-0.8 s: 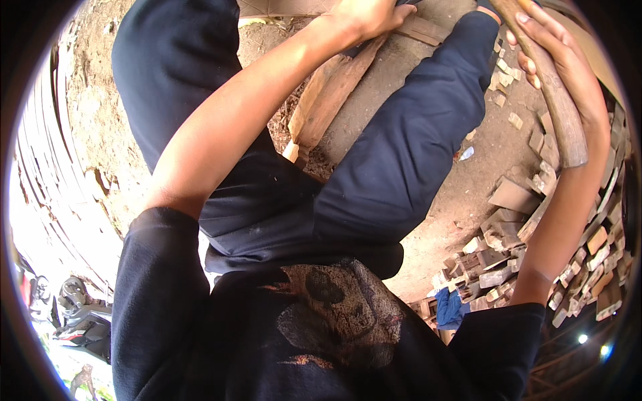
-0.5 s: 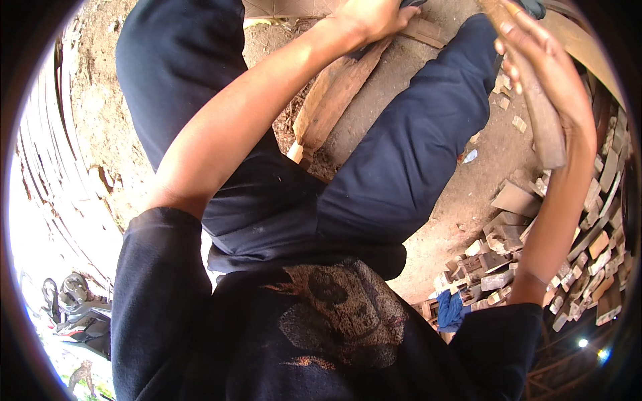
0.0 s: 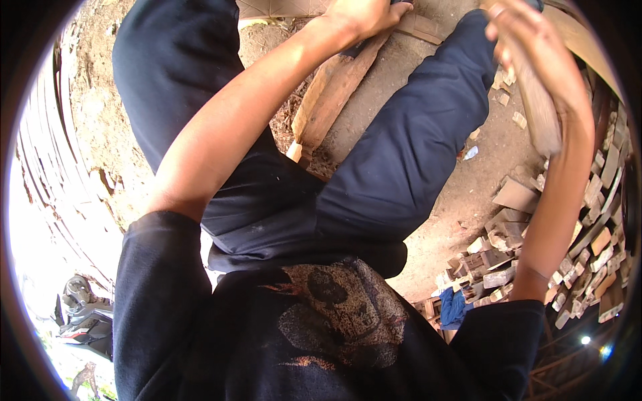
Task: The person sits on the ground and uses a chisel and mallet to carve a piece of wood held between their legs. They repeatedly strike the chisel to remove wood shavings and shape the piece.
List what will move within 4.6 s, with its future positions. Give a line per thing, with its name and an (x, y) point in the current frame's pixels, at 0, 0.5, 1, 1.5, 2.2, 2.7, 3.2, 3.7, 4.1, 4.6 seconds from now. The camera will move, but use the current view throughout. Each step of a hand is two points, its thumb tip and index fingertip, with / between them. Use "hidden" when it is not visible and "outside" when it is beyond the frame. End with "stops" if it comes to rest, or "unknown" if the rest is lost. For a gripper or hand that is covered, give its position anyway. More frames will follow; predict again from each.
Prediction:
wooden-handled axe-like hammer: (520, 55) (482, 75) (372, 124) (364, 121) (364, 121) (364, 121) (364, 121) (356, 115) (341, 115) (348, 113)
metal chisel with frayed top: (369, 30) (336, 20) hidden hidden hidden hidden hidden outside (301, 9) (318, 10)
long rough piece of wood: (334, 86) (334, 86) (351, 43) (339, 50) (346, 46) (344, 47) (335, 42) (338, 41) (335, 38) (347, 43)
flat narrow wooden plank: (315, 7) (315, 7) (315, 7) (395, 19) (383, 34) (379, 37) (379, 35) (392, 46) stops
left hand: (398, 14)/outside outside outside outside outside outside outside outside (352, 6)/(324, 5) (366, 13)/(330, 12)
right hand: (495, 4)/outside (480, 53)/(465, 42) (368, 111)/(370, 108) (392, 29)/(398, 1) (385, 50)/(381, 22) (387, 59)/(381, 28) (382, 53)/(412, 40) (351, 92)/(347, 98) (335, 94)/(385, 86) (306, 73)/(362, 62)

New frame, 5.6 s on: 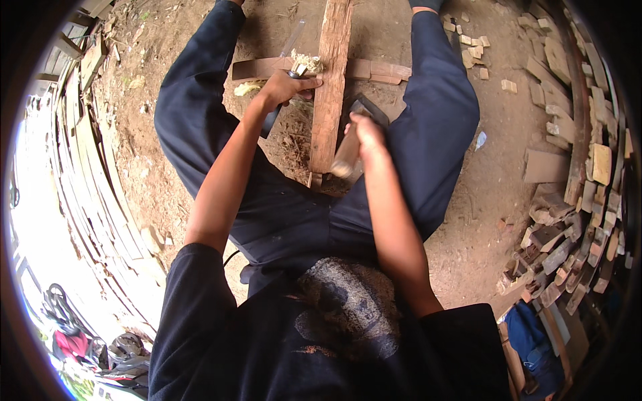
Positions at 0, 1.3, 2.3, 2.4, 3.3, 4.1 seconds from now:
wooden-handled axe-like hammer: (355, 136) (444, 90) hidden hidden (604, 174) (456, 70)
metal chisel with frayed top: (285, 91) (342, 49) (327, 64) (328, 63) (353, 89) (359, 84)
left hand: (322, 82)/(313, 84) (370, 17)/(367, 25) (369, 34)/(352, 43) (357, 35)/(344, 45) (376, 74)/(366, 71) (379, 69)/(366, 65)
right hand: (351, 111)/(351, 115) (430, 67)/(426, 67) (430, 178)/(421, 178) (411, 152)/(403, 155) (606, 148)/(600, 136) (446, 53)/(440, 48)

